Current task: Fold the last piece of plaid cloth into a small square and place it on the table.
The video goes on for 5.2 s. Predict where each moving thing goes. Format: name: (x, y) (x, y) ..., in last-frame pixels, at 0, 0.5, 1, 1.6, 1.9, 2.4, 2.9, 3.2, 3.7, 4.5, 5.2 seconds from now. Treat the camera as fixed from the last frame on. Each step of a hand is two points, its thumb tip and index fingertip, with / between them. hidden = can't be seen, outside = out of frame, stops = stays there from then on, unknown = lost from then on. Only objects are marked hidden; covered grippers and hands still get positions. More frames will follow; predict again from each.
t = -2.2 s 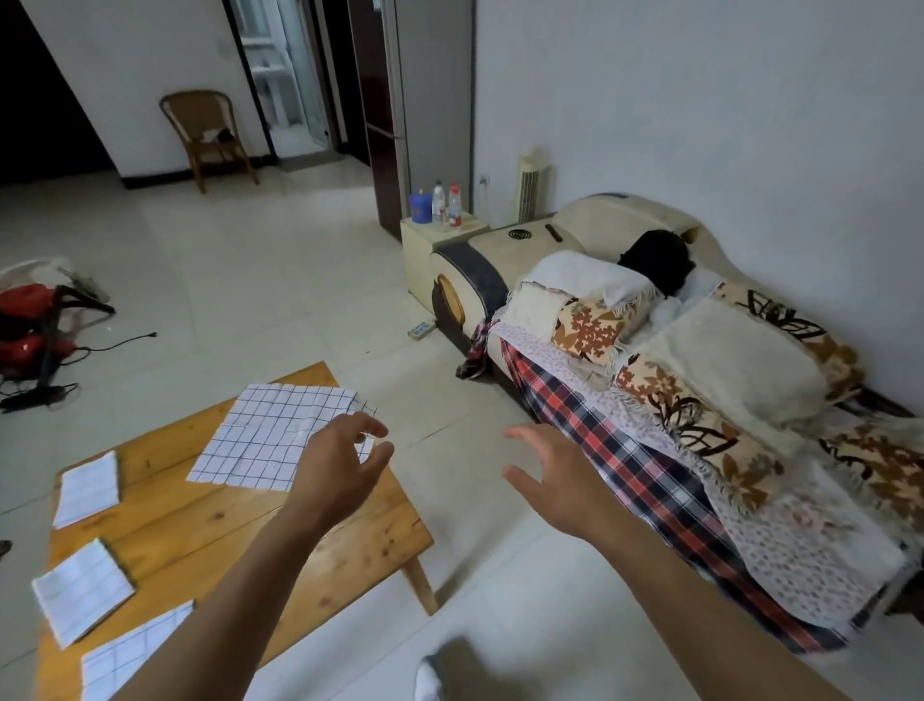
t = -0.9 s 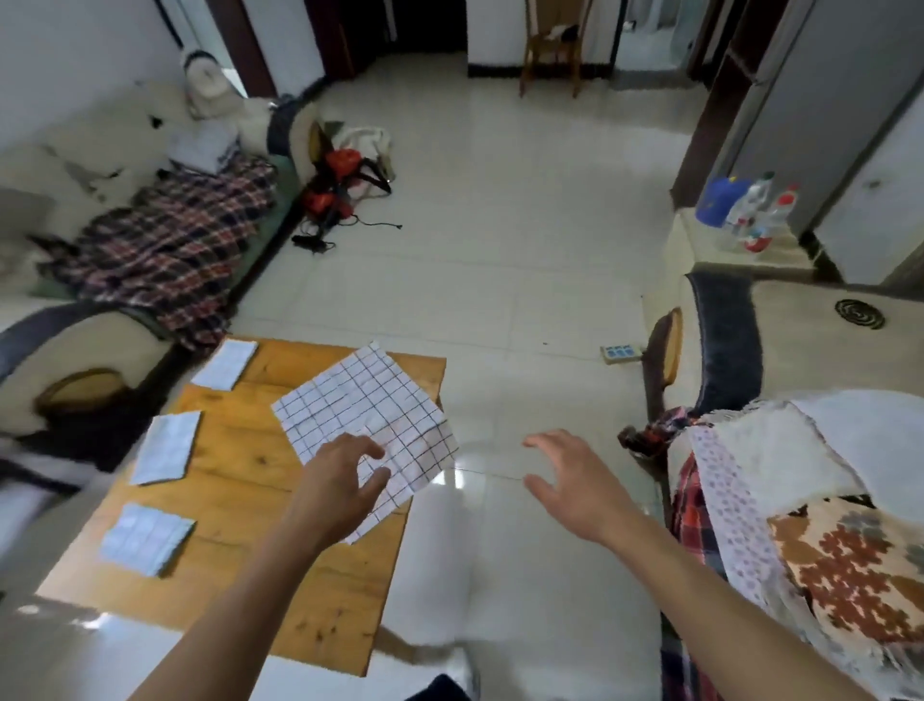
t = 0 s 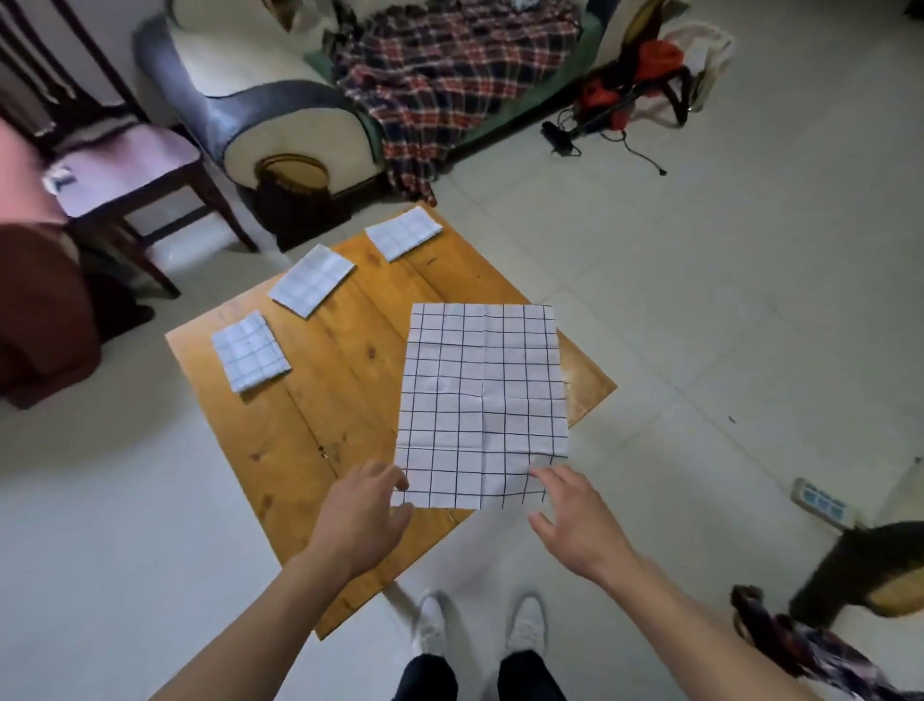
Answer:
white plaid cloth: (481, 402) (481, 402) (481, 402) (479, 404) (481, 412) (482, 412) (480, 387) (477, 379) (474, 377) stops
left hand: (415, 493)/(412, 475) (428, 508)/(430, 475) (425, 498)/(429, 485) (439, 466)/(439, 467) (454, 497)/(444, 475) (442, 472)/(439, 471) (424, 403)/(423, 404) (417, 359)/(411, 361) (417, 333)/(415, 333) (426, 341)/(422, 332) (410, 423)/(396, 392)
right hand: (530, 509)/(527, 465) (505, 514)/(505, 472) (502, 511)/(498, 464) (504, 493)/(506, 454) (518, 477)/(518, 468) (551, 470)/(543, 462) (552, 396)/(554, 400) (534, 356)/(534, 359) (527, 337)/(525, 339) (525, 338)/(524, 322) (511, 422)/(507, 410)

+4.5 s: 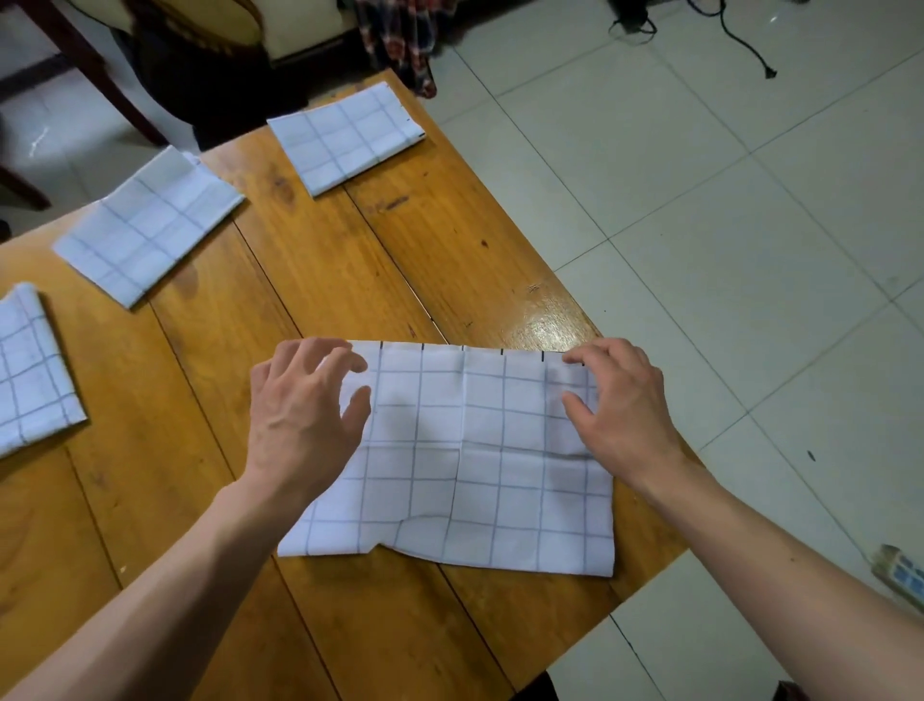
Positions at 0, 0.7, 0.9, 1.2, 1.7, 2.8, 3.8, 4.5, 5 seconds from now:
white plaid cloth: (461, 451) (455, 461) (458, 463) (455, 464) (446, 468) (425, 448) stops
left hand: (359, 392)/(353, 371) (307, 583)/(284, 510) (298, 580)/(263, 505) (284, 553)/(257, 499) (278, 561)/(263, 502) (323, 565)/(333, 487) (395, 424)/(370, 362) (453, 404)/(435, 360) (514, 394)/(507, 341)
right hand: (567, 394)/(567, 361) (521, 593)/(515, 557) (509, 599)/(507, 552) (506, 600)/(510, 548) (515, 581)/(515, 536) (495, 522)/(518, 448) (469, 475)/(490, 377) (567, 367)/(553, 333) (565, 352)/(562, 356)

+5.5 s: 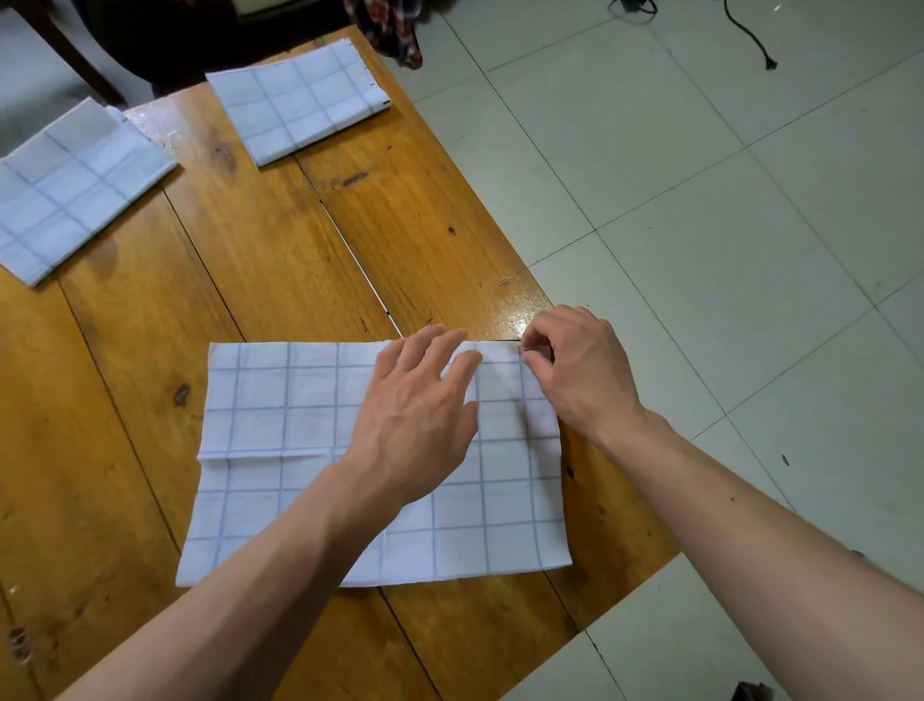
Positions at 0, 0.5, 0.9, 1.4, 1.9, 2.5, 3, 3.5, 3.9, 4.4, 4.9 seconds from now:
white plaid cloth: (344, 448) (344, 448) (344, 448) (344, 448) (344, 448) (344, 448) (344, 448) (344, 448) (356, 500) (363, 466) (340, 520)
left hand: (468, 405)/(466, 360) (462, 455)/(465, 406) (458, 456)/(464, 407) (437, 545)/(432, 480) (375, 563)/(379, 490) (327, 570)/(329, 498) (201, 585)/(220, 511) (224, 612)/(246, 557) (206, 574)/(245, 530) (276, 535)/(285, 511) (313, 613)/(328, 563)
right hand: (534, 349)/(531, 354) (533, 349)/(531, 333) (494, 513)/(487, 456) (482, 552)/(493, 446) (497, 566)/(501, 454) (407, 570)/(421, 486) (540, 554)/(508, 496) (417, 566)/(415, 504) (406, 572)/(415, 501) (413, 548)/(417, 478) (377, 587)/(362, 566)

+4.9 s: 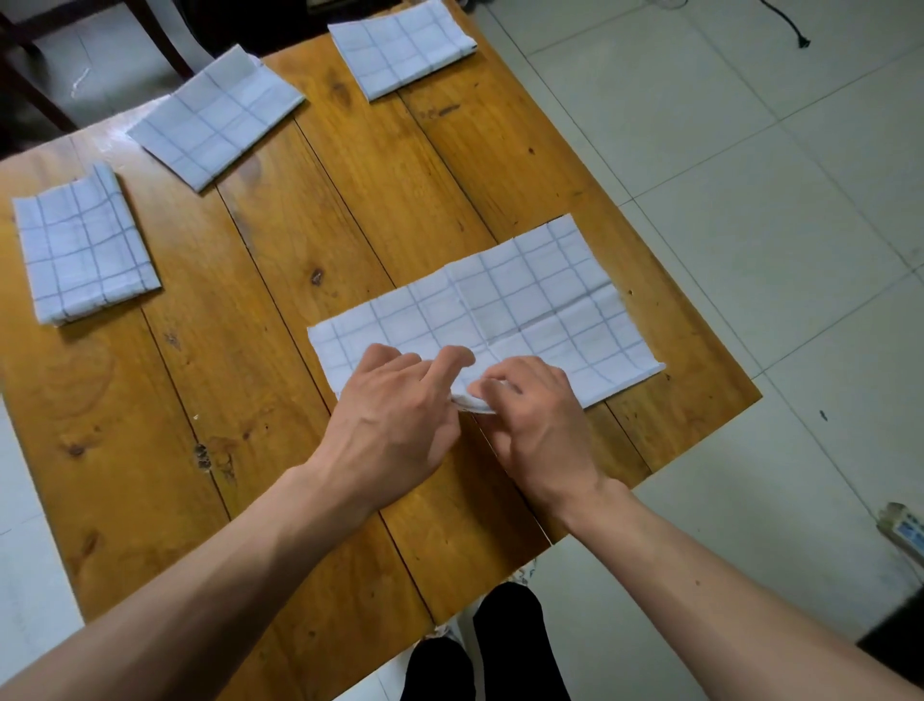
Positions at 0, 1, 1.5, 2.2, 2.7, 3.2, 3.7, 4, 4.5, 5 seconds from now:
white plaid cloth: (479, 325) (492, 362) (435, 364) (439, 375) (446, 385) (447, 372) (441, 353) (448, 321) stops
left hand: (455, 403)/(467, 363) (354, 417)/(369, 410) (368, 481)/(364, 473) (372, 495)/(369, 491) (355, 434)/(364, 410) (362, 409)/(349, 376) (364, 370)/(355, 365) (358, 334)/(350, 371) (369, 377)/(340, 335) (367, 373)/(346, 340)
right hand: (489, 412)/(479, 391) (553, 445)/(511, 416) (537, 397)/(535, 389) (538, 401)/(525, 379) (545, 395)/(528, 379) (552, 376)/(537, 363) (543, 348)/(545, 366) (541, 336)/(550, 363) (542, 355)/(549, 345) (542, 344)/(549, 352)

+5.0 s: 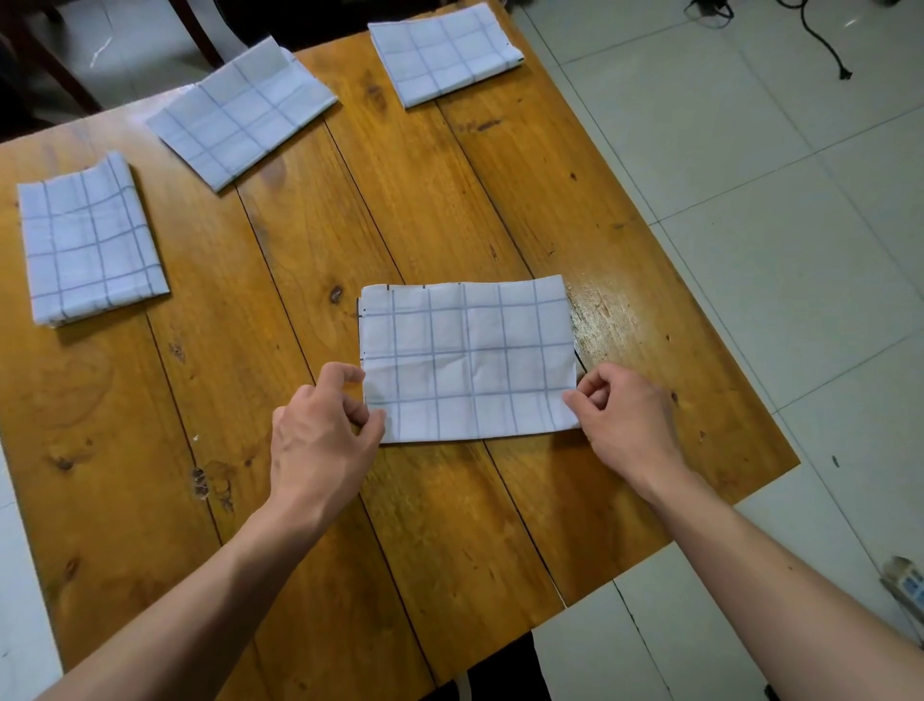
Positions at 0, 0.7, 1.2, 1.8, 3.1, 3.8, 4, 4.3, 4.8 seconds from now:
white plaid cloth: (468, 360) (467, 361) (467, 361) (467, 361) (469, 362) (499, 370) (510, 378) (500, 412) (497, 417)
left hand: (382, 406)/(363, 369) (429, 423)/(414, 378) (422, 429)/(426, 369) (378, 428)/(391, 358) (383, 446)/(418, 396) (452, 462)/(454, 440) (391, 449)/(419, 426) (425, 507)/(437, 489) (397, 465)/(427, 449)
right hand: (571, 388)/(579, 398) (496, 426)/(504, 350) (504, 414)/(527, 333) (542, 433)/(539, 286) (521, 430)/(522, 337) (521, 434)/(506, 436) (540, 443)/(530, 439) (573, 471)/(565, 446) (578, 456)/(570, 439)

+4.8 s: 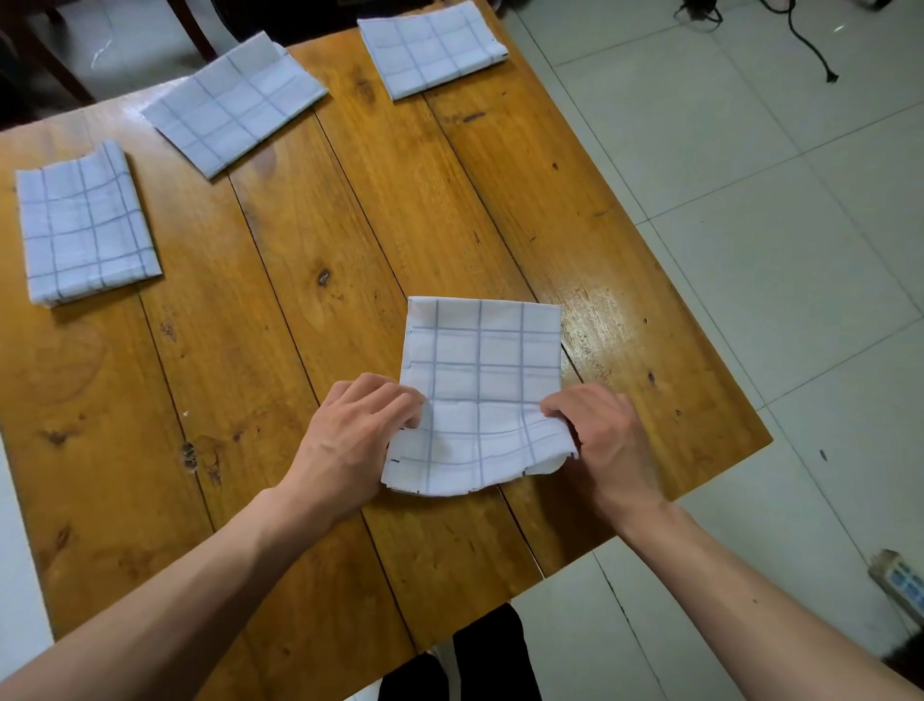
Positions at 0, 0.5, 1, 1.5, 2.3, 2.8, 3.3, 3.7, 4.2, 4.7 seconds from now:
white plaid cloth: (479, 396) (481, 354) (481, 350) (487, 343) stops
left hand: (381, 442)/(409, 424) (419, 375)/(407, 364) (427, 378)/(398, 326) (427, 357)/(405, 312) (427, 367)/(417, 334) (420, 364)/(421, 346) (514, 368)/(513, 301) (472, 370)/(472, 308) (425, 366)/(431, 302) (442, 412)/(447, 349)
right hand: (557, 433)/(549, 415) (551, 395)/(555, 393) (564, 379)/(565, 384) (569, 375)/(566, 381) (561, 381)/(562, 353) (506, 385)/(537, 307) (509, 388)/(542, 294) (510, 388)/(545, 294) (539, 395)/(543, 310) (571, 365)/(560, 322)

